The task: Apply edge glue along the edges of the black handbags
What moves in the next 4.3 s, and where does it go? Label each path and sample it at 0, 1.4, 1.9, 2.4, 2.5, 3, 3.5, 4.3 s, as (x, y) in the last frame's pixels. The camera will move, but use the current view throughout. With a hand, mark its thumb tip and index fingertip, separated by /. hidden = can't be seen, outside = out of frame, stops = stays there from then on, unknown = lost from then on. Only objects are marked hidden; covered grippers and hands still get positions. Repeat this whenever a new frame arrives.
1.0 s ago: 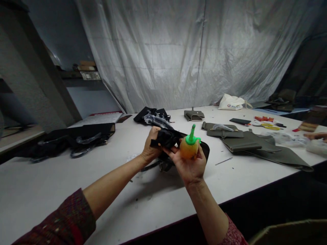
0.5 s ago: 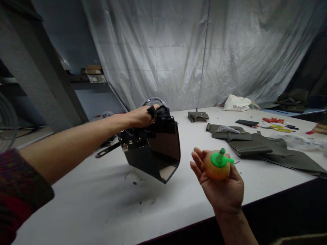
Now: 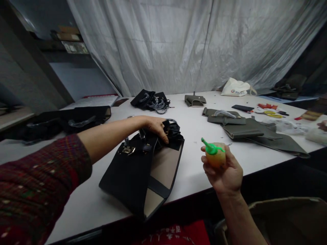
yellow glue bottle with green nozzle: (216, 155) (206, 150) stops
right hand: (225, 145)/(212, 146) (206, 150)/(209, 143) (204, 149)/(206, 141) (204, 149)/(206, 144) stops

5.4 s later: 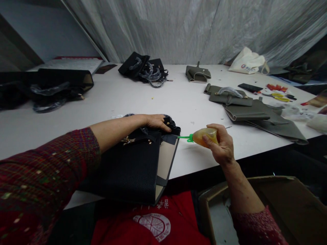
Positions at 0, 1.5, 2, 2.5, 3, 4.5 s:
yellow glue bottle with green nozzle: (204, 137) (202, 145) (202, 149) (202, 159) (202, 160) (196, 173)
right hand: (203, 138)/(207, 129) (201, 146)/(203, 136) (201, 152)/(204, 141) (200, 158)/(202, 146) (200, 161)/(202, 148) (192, 180)/(193, 163)

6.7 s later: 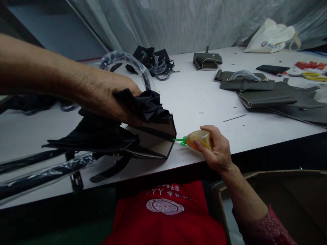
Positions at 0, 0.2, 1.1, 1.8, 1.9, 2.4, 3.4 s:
black handbag with beige lining: (130, 137) (134, 129) (136, 130) (137, 130) (137, 129) (137, 129) (134, 131)
yellow glue bottle with green nozzle: (198, 140) (199, 136) (199, 133) (201, 133) (205, 133) (198, 132) (196, 137)
left hand: (135, 122)/(123, 116) (144, 108)/(130, 105) (143, 107)/(137, 106) (144, 108)/(143, 100) (145, 109)/(142, 101) (144, 109)/(144, 99) (146, 106)/(142, 102)
right hand: (195, 141)/(200, 129) (197, 137)/(202, 126) (195, 133)/(200, 122) (199, 128)/(204, 126) (202, 127)/(207, 125) (196, 132)/(201, 124) (193, 137)/(198, 128)

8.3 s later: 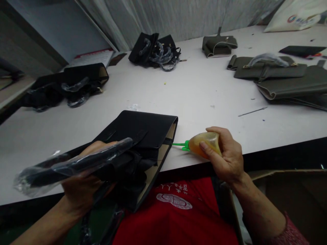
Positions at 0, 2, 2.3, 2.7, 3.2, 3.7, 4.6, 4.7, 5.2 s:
black handbag with beige lining: (138, 150) (138, 148) (137, 148) (139, 146) (139, 143) (139, 140) stops
yellow glue bottle with green nozzle: (203, 145) (197, 152) (198, 152) (198, 165) (198, 171) (199, 160) (199, 163) (198, 156) (199, 154)
left hand: (123, 161)/(123, 143) (120, 162)/(119, 150) (121, 162)/(119, 150) (124, 160)/(120, 152) (125, 156)/(107, 168) (128, 153)/(110, 164) (125, 154)/(113, 163) (126, 154)/(113, 164) (125, 154)/(123, 153)
right hand: (202, 144)/(207, 131) (196, 155)/(200, 140) (198, 156)/(202, 140) (196, 163)/(198, 145) (197, 170)/(198, 150) (200, 162)/(203, 144) (196, 164)/(199, 145) (197, 162)/(201, 143) (198, 151)/(201, 136)

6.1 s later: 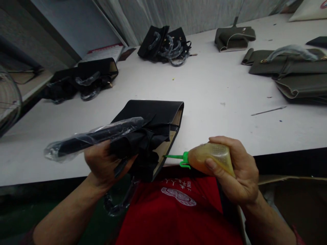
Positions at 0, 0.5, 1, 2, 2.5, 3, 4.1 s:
black handbag with beige lining: (147, 133) (148, 132) (150, 131) (151, 131) (150, 128) (150, 126) (147, 130)
yellow glue bottle with green nozzle: (207, 159) (206, 166) (207, 169) (210, 160) (212, 167) (212, 171) (208, 158)
right hand: (206, 159)/(210, 141) (203, 171)/(206, 149) (203, 172)/(205, 150) (204, 164)/(210, 143) (209, 164)/(209, 148) (209, 169)/(210, 149) (204, 159)/(209, 142)

